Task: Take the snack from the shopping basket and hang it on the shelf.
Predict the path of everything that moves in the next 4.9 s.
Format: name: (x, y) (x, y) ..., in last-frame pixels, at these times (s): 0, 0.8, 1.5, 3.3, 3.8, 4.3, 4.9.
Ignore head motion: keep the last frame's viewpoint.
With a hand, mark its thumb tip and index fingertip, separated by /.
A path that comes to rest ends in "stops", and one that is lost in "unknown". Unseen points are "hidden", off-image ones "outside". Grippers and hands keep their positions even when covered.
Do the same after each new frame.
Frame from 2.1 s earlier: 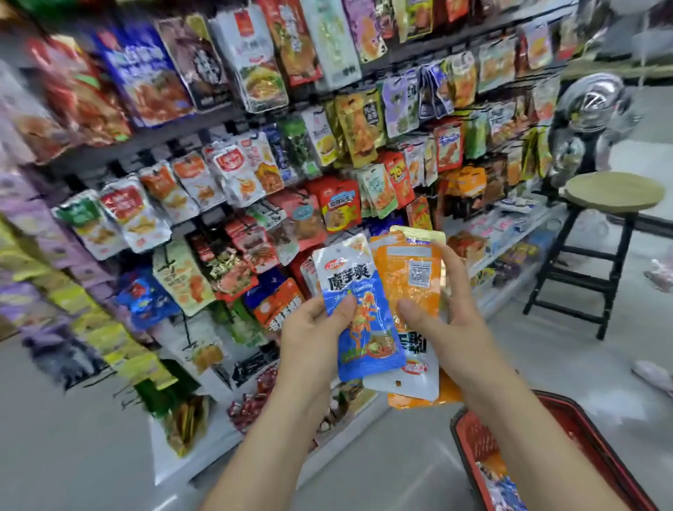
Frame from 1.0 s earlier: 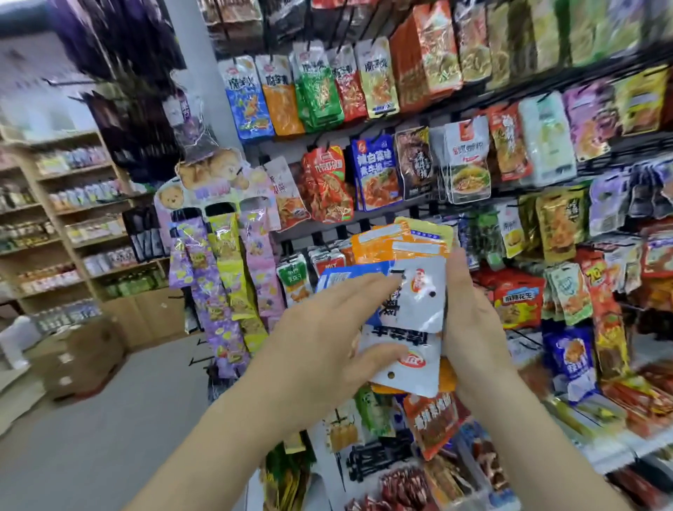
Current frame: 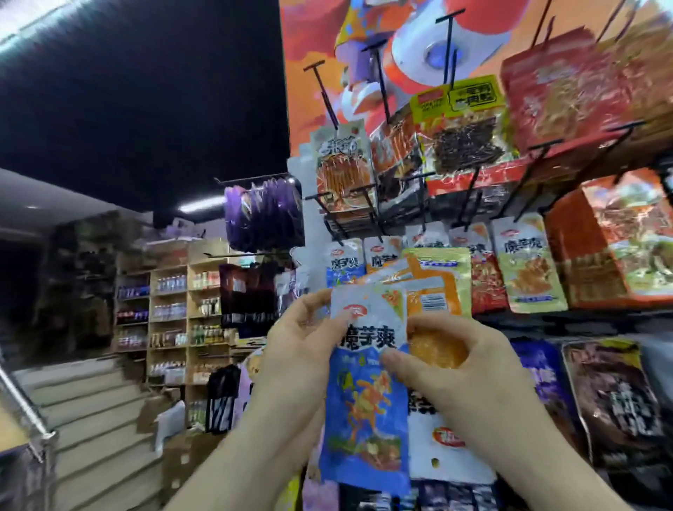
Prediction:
blue konjac snack packet: (367, 388) (323, 267) (323, 265) hidden hidden (342, 295) (342, 295)
orange konjac snack packet: (442, 379) (358, 306) (360, 305) (358, 300) (347, 308) (336, 317) (383, 285)
orange konjac snack packet: hidden hidden hidden hidden (381, 307) (369, 303) (420, 273)
yellow-green konjac snack packet: (442, 269) (374, 243) (373, 242) hidden (398, 264) (371, 255) (427, 224)
orange konjac snack packet: hidden hidden hidden hidden (385, 368) (370, 379) (424, 350)
left hand: (353, 311)/(351, 299) (327, 222)/(328, 229) (327, 220)/(329, 227) (355, 296)/(347, 285) unknown
right hand: (369, 358)/(390, 341) (322, 286)/(335, 279) (324, 290)/(335, 279) unknown

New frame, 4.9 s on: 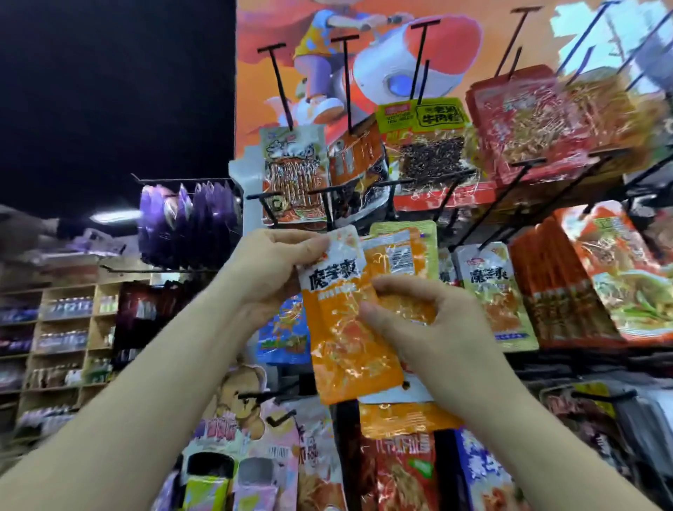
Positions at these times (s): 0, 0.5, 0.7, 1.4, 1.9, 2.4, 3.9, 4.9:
orange konjac snack packet: (347, 315) (332, 277) (332, 279) (340, 304) (357, 310) (357, 310) (357, 310) hidden
orange konjac snack packet: (401, 300) (401, 310) (404, 314) (430, 317) (430, 318) (353, 264) (325, 280) (317, 302)
yellow-green konjac snack packet: (412, 234) (429, 250) (431, 253) (465, 258) (464, 254) (448, 304) (447, 292) (390, 283)
orange konjac snack packet: hidden hidden hidden hidden hidden (413, 272) (397, 290) (344, 287)
orange konjac snack packet: (408, 413) (407, 393) (409, 393) (432, 391) (444, 407) (444, 398) (464, 394) (408, 371)
left hand: (329, 246)/(330, 246) (331, 220)/(329, 217) (332, 226)/(329, 220) (340, 273)/(325, 237) (363, 258)/(352, 261) (360, 284)/(344, 268) (327, 216)/(327, 213) (325, 219)/(327, 224)
right hand: (357, 309)/(364, 286) (369, 294)/(375, 272) (373, 296)/(382, 282) (421, 289)/(410, 277) (419, 294)/(480, 228) (435, 298)/(415, 297) (416, 302)/(418, 265) (369, 300)/(363, 283)

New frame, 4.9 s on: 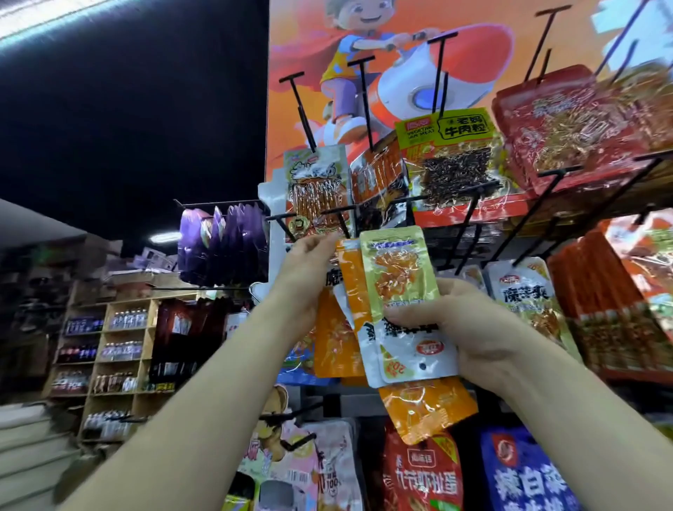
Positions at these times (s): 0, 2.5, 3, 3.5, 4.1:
orange konjac snack packet: (334, 321) (385, 310) stops
yellow-green konjac snack packet: (406, 303) (606, 389) outside (588, 285) (577, 284)
orange konjac snack packet: (357, 308) hidden hidden outside outside
orange konjac snack packet: (426, 400) hidden hidden outside outside
left hand: (341, 238)/(344, 243) (513, 332)/(495, 308) (593, 305)/(588, 310) (566, 212)/(563, 208) (570, 209)/(546, 200)

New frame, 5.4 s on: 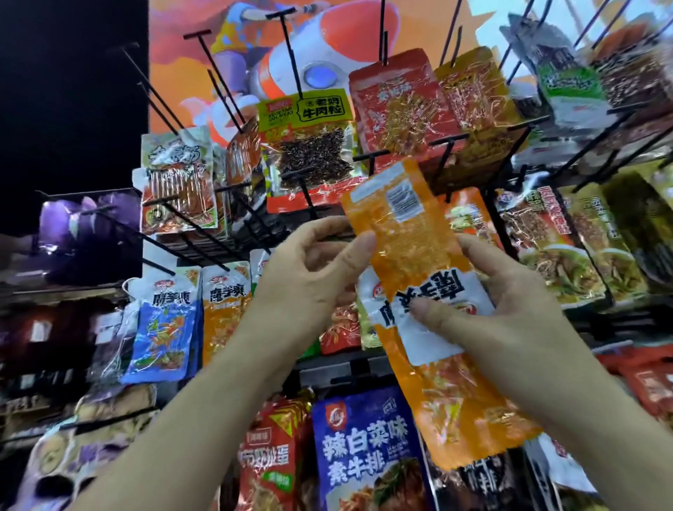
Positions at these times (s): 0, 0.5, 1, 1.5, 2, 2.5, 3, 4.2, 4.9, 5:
orange konjac snack packet: (416, 258) (319, 327) (224, 394) (174, 360) (173, 297) (158, 305) (186, 316) (82, 367) stops
orange konjac snack packet: (447, 379) (372, 396) (315, 402) (270, 408) (234, 351) (214, 320) (245, 314) (157, 287) (166, 286) (173, 286)
right hand: (406, 295)/(411, 247) (361, 281)/(337, 310) (258, 352)/(271, 327) (232, 347)/(221, 343) (225, 303)/(206, 292) (206, 284)/(182, 273) (240, 284)/(224, 269) (181, 322)/(181, 297) (196, 308)/(178, 287) (188, 307)/(174, 267)

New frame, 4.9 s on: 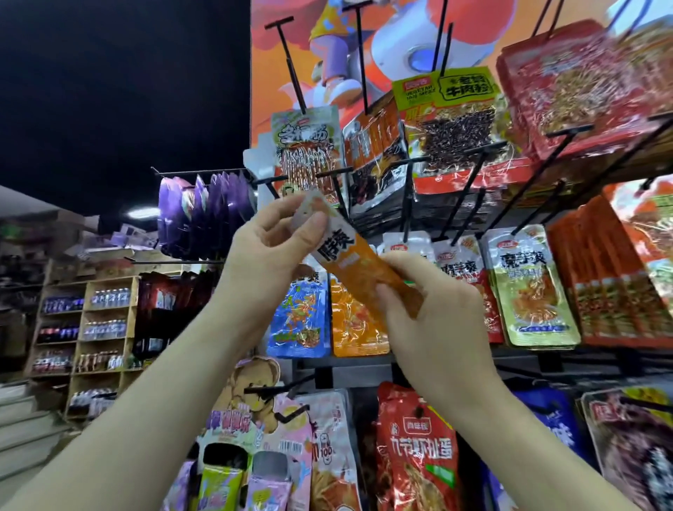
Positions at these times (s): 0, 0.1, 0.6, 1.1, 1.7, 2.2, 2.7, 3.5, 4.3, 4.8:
orange konjac snack packet: (355, 258) (354, 260) (354, 269) (352, 269) (356, 299) (358, 325) (358, 325) hidden hidden hidden
left hand: (323, 218)/(321, 200) (330, 207)/(327, 207) (341, 210)/(340, 207) (339, 220)/(340, 197) (340, 280)/(342, 235) (359, 274)/(372, 270) outside unknown
right hand: (378, 284)/(365, 260) (370, 282)/(361, 240) (354, 275)/(349, 236) (355, 277)/(348, 240) (380, 302)/(376, 281) (429, 318)/(409, 300) unknown

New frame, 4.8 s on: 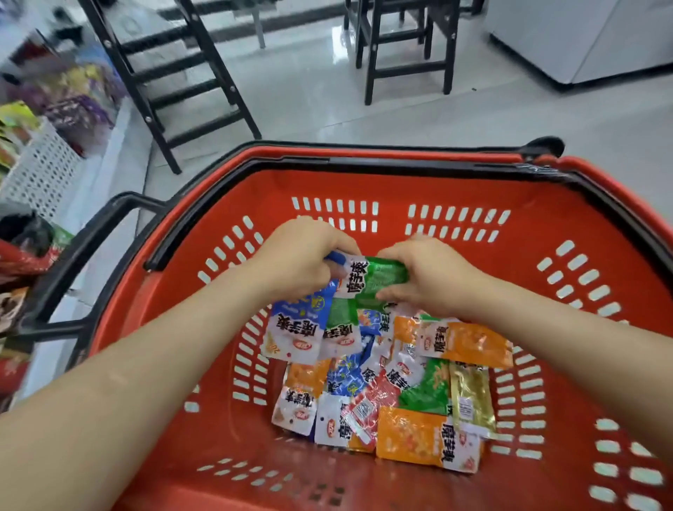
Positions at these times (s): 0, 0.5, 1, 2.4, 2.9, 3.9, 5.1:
blue konjac snack packet: (303, 311) (368, 386) (405, 401) (382, 243) (343, 118) hidden hidden
green konjac snack packets: (370, 279) (437, 291) (418, 263) (397, 188) (387, 27) hidden hidden
orange konjac snack packet: (465, 342) (437, 342) (437, 342) (437, 342) (437, 342) hidden hidden
left hand: (343, 268)/(359, 265) (372, 348)/(388, 351) (406, 362)/(387, 357) (358, 172)/(375, 137) (325, 90)/(329, 96) unknown
right hand: (372, 295)/(375, 280) (433, 291)/(437, 270) (421, 268)/(426, 261) (380, 169)/(348, 186) (331, 66)/(350, 39) unknown

